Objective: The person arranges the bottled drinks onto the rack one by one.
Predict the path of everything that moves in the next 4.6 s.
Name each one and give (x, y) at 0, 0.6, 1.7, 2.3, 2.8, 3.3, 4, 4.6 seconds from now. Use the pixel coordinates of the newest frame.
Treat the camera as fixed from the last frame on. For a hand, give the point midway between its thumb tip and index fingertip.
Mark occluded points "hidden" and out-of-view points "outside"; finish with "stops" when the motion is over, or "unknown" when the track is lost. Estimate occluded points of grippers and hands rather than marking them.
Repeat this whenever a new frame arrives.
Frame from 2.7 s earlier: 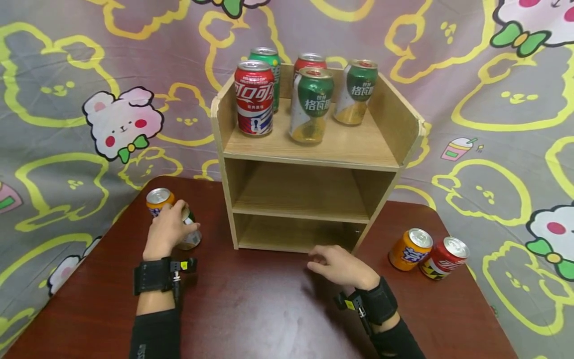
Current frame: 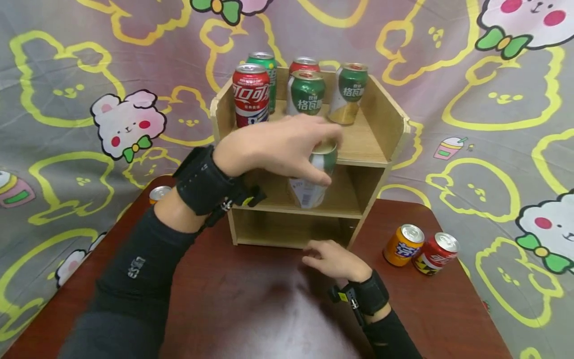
green and gold kvass can: (312, 177) (348, 130) (352, 125) (354, 124) stops
left hand: (333, 168) (371, 115) (381, 98) (380, 91) (381, 91) (377, 92) (378, 88) (377, 93)

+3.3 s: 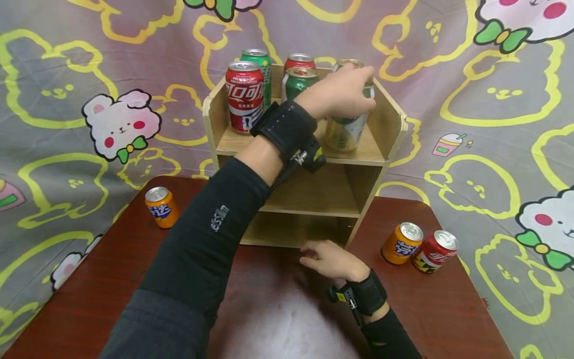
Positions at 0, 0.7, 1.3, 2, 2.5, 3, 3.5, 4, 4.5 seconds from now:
left hand: (373, 90) (375, 85) (374, 90) (374, 85) (365, 75) (368, 74) (367, 74) (367, 71) (368, 65)

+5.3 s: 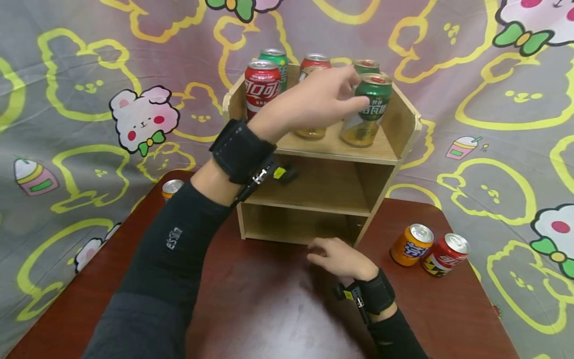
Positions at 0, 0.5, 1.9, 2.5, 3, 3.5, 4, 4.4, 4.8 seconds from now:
orange Fanta can: (412, 245) (412, 245) (412, 245) (412, 245) (403, 246) (401, 246) (389, 257) (381, 260) (361, 246)
left hand: (364, 95) (313, 167) (259, 222) (253, 220) stops
right hand: (306, 255) (309, 254) (357, 251) (401, 229) (404, 233) (401, 235) (389, 244) (376, 251) (359, 240)

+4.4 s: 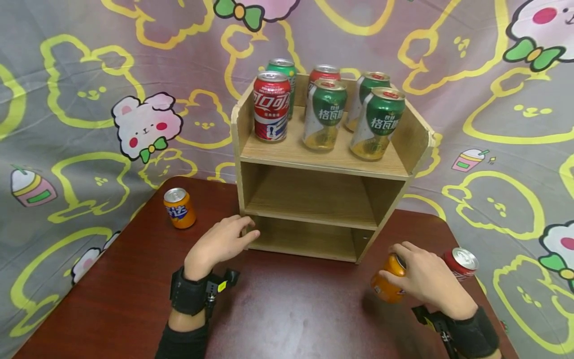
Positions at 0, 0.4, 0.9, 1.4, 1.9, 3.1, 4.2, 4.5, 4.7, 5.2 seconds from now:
orange Fanta can: (392, 277) (373, 265) (353, 232) (345, 216) (339, 211) (323, 201) (302, 195) (296, 194) (291, 192) (279, 190)
right hand: (385, 266) (369, 255) (348, 220) (341, 202) (333, 196) (319, 187) (295, 187) (290, 185) (284, 184) (273, 181)

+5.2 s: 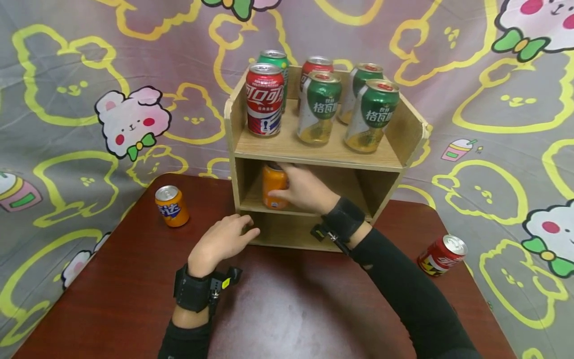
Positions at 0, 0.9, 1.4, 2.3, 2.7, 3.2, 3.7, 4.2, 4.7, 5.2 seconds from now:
orange Fanta can: (275, 186) (268, 185) (269, 184) (268, 182) (266, 181) (265, 181) stops

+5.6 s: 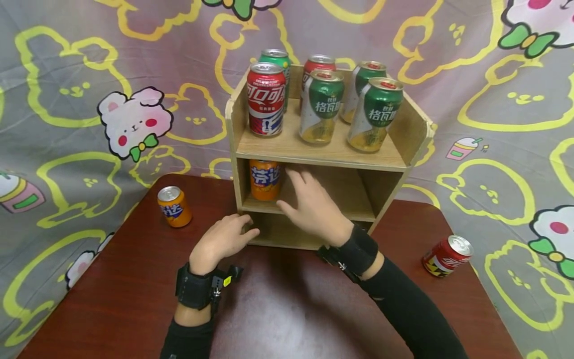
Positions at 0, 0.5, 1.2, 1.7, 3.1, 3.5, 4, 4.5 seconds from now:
red cola can with yellow graphic: (447, 256) (447, 256) (447, 256) (447, 256) (444, 256) (444, 255) (437, 248) (423, 239)
right hand: (282, 186) (315, 227) (368, 231) (401, 225) (447, 243) (440, 251) (438, 243) (423, 236)

